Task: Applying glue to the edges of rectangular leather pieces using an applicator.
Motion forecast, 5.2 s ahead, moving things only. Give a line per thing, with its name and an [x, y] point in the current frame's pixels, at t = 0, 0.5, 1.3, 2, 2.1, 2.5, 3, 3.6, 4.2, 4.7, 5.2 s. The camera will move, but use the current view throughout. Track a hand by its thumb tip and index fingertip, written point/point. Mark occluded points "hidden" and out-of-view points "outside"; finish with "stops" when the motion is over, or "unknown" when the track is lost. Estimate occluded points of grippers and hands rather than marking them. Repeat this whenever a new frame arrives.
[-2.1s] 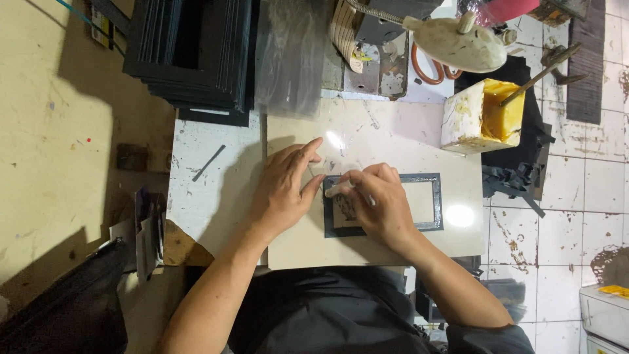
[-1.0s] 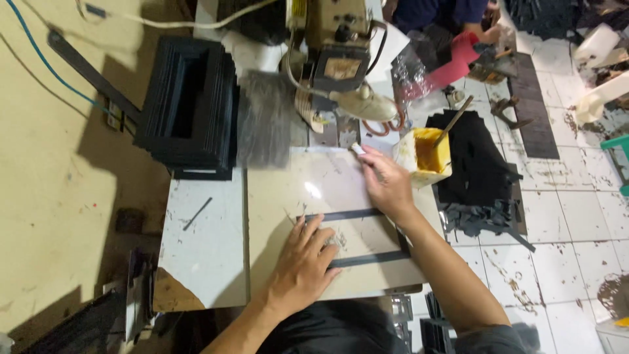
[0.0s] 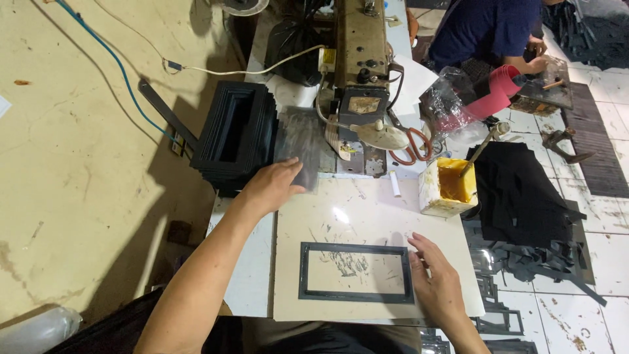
clear plastic sheet: [298, 148] [295, 150] [293, 89] [357, 277] [358, 280] [359, 277] [359, 275] [358, 273] [355, 272] [353, 265] [345, 265]
left hand: [303, 189]/[296, 158] [289, 173]/[290, 178] [236, 102]/[240, 99] [304, 282]/[305, 261] [306, 287]/[308, 276] [312, 282]/[305, 294] [314, 282]/[306, 293] [315, 278]/[306, 289] [312, 278]/[302, 289] [312, 276]/[298, 289] [359, 309]/[356, 286]
right hand: [411, 255]/[411, 239] [381, 237]/[377, 222] [306, 193]/[296, 178] [415, 291]/[409, 287] [414, 286]/[409, 281] [412, 278]/[420, 263] [414, 277]/[429, 269] [413, 274]/[425, 269] [410, 271]/[421, 269] [416, 271]/[428, 267] [389, 288]/[413, 263]

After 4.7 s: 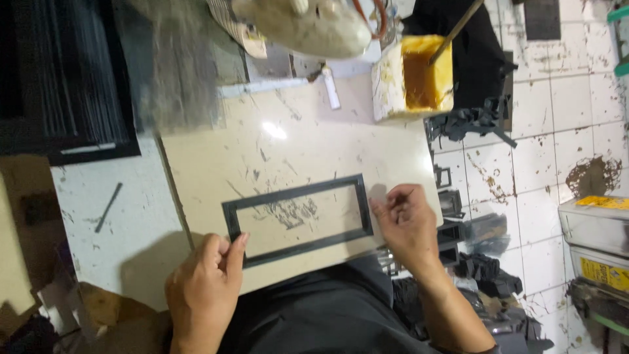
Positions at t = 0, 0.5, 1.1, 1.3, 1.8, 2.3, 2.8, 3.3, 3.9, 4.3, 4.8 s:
black rectangular leather frame: [298, 220] [298, 220] [298, 220] [298, 220] [298, 220] [298, 220] [298, 220] [298, 220] [298, 220] [275, 228] [272, 228]
clear plastic sheet: [298, 220] [287, 231] [287, 231] [287, 231] [287, 231] [287, 231] [287, 231] [287, 231] [287, 231] [277, 231] [276, 231]
left hand: [245, 245]/[229, 266] [310, 273]/[304, 250] [251, 295]/[233, 275] [247, 295]/[231, 276] [245, 266]/[234, 246] [253, 241]/[241, 213] [278, 226]/[270, 202] [338, 238]/[326, 199] [340, 236]/[329, 191] [263, 226]/[242, 190] [222, 233]/[203, 218]
right hand: [374, 208]/[388, 202] [344, 238]/[372, 205] [269, 253]/[277, 206] [235, 257]/[236, 195] [232, 218]/[240, 170] [267, 208]/[281, 173] [320, 193]/[346, 166] [341, 185]/[368, 155] [352, 222]/[373, 187] [293, 226]/[300, 164] [315, 171]/[307, 136]

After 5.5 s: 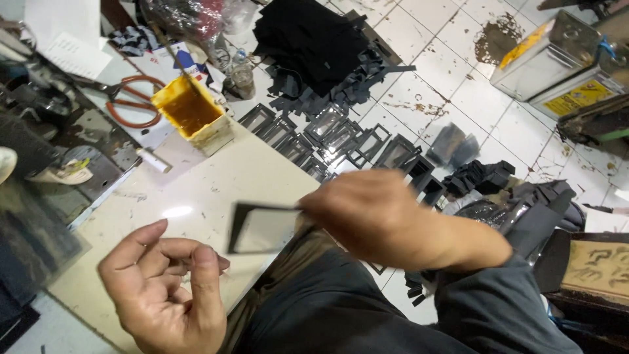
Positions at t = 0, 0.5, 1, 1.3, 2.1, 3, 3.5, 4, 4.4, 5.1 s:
white glue applicator stick: [153, 160] [153, 160] [153, 160] [153, 160] [153, 160] [175, 155] [168, 169] [201, 103] [194, 88] [202, 88]
black rectangular leather frame: [267, 228] [376, 141] [371, 142] [353, 178] [335, 188] hidden hidden hidden hidden hidden
clear plastic sheet: [267, 228] [376, 141] [371, 142] [353, 178] [335, 188] hidden hidden hidden hidden hidden
black rectangular leather frame: outside outside outside outside outside outside outside outside [203, 253] [199, 245]
left hand: [207, 244]/[158, 226] [233, 229]/[216, 215] [232, 232]/[218, 218] [233, 235]/[218, 222] [233, 225]/[224, 213] outside outside [38, 294]/[21, 282] [174, 254]/[140, 226] [180, 256]/[125, 218]
right hand: [308, 217]/[306, 212] [394, 130]/[388, 121] [381, 151]/[373, 139] [365, 172]/[360, 163] [344, 179]/[342, 179] [193, 159]/[184, 140] [184, 170]/[182, 161] [218, 105]/[211, 94] [205, 84]/[197, 74] [207, 78]/[206, 72]

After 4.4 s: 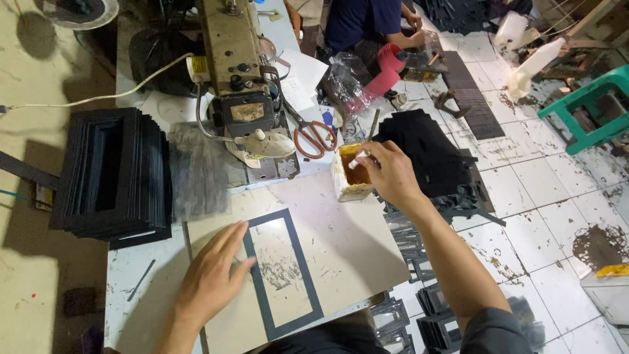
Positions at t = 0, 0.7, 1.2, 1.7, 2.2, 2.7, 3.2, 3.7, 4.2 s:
white glue applicator stick: [360, 158] [366, 162] [303, 239] [262, 209] [262, 219] [270, 254] [281, 299] [323, 264] [356, 154]
black rectangular leather frame: [281, 273] [284, 265] [279, 258] [279, 258] [279, 258] [279, 258] [279, 258] [279, 258] [278, 253]
left hand: [253, 260]/[244, 222] [255, 264]/[241, 211] [257, 262]/[237, 212] [256, 263]/[232, 211] [255, 261]/[231, 210] [256, 261]/[232, 210] [261, 260]/[232, 210] [257, 256]/[230, 206] [280, 307]/[280, 301]
right hand: [362, 158]/[361, 150] [367, 156]/[367, 151] [309, 228]/[305, 219] [265, 205]/[265, 201] [266, 216]/[264, 209] [276, 255]/[270, 245] [289, 306]/[281, 294] [336, 263]/[324, 260] [359, 152]/[358, 145]

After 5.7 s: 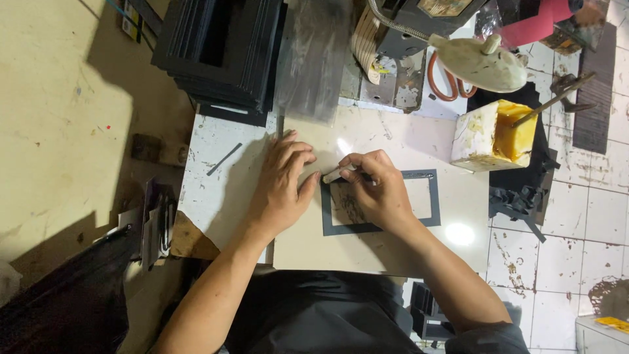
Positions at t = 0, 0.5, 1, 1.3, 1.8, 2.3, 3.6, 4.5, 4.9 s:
white glue applicator stick: [337, 174] [338, 211] [380, 223] [529, 140] [513, 130] [505, 155] [355, 157] [353, 239] [408, 238]
black rectangular leather frame: [380, 203] [380, 203] [380, 203] [379, 194] [356, 194] [367, 200] [368, 194] stops
left hand: [317, 174]/[311, 163] [319, 174]/[312, 162] [319, 173]/[313, 158] [361, 224]/[363, 206] [319, 196]/[304, 162] [332, 181]/[335, 130] [335, 178]/[336, 118] stops
right hand: [343, 175]/[342, 164] [345, 216]/[340, 204] [398, 229]/[392, 220] [535, 144]/[543, 132] [517, 130]/[522, 120] [514, 148]/[510, 146] [363, 158]/[361, 148] [363, 251]/[352, 236] [419, 243]/[417, 238]

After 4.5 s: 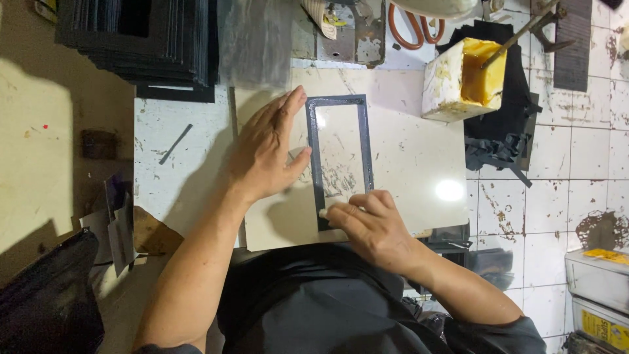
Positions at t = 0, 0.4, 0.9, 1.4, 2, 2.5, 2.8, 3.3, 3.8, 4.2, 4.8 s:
white glue applicator stick: [330, 213] [390, 209] [505, 69] [503, 85] [341, 171] [299, 161] [300, 167] [301, 217] [385, 74] [388, 77] [422, 75]
black rectangular leather frame: [341, 162] [341, 162] [346, 163] [340, 175] [350, 190] stops
left hand: [307, 149]/[295, 87] [307, 147]/[300, 88] [350, 226]/[349, 212] [283, 202]/[262, 161] [280, 152]/[274, 141] [285, 159]/[277, 143] [286, 159]/[277, 144] [287, 157]/[277, 140] [282, 151]/[271, 131] [280, 144]/[271, 116] [281, 77]/[273, 42]
right hand: [342, 225]/[328, 211] [397, 210]/[394, 205] [497, 67]/[497, 61] [498, 76]/[495, 69] [358, 166]/[354, 155] [313, 161]/[309, 152] [316, 172]/[310, 160] [314, 224]/[309, 211] [385, 100]/[383, 80] [382, 103]/[388, 70] [408, 175]/[413, 150]

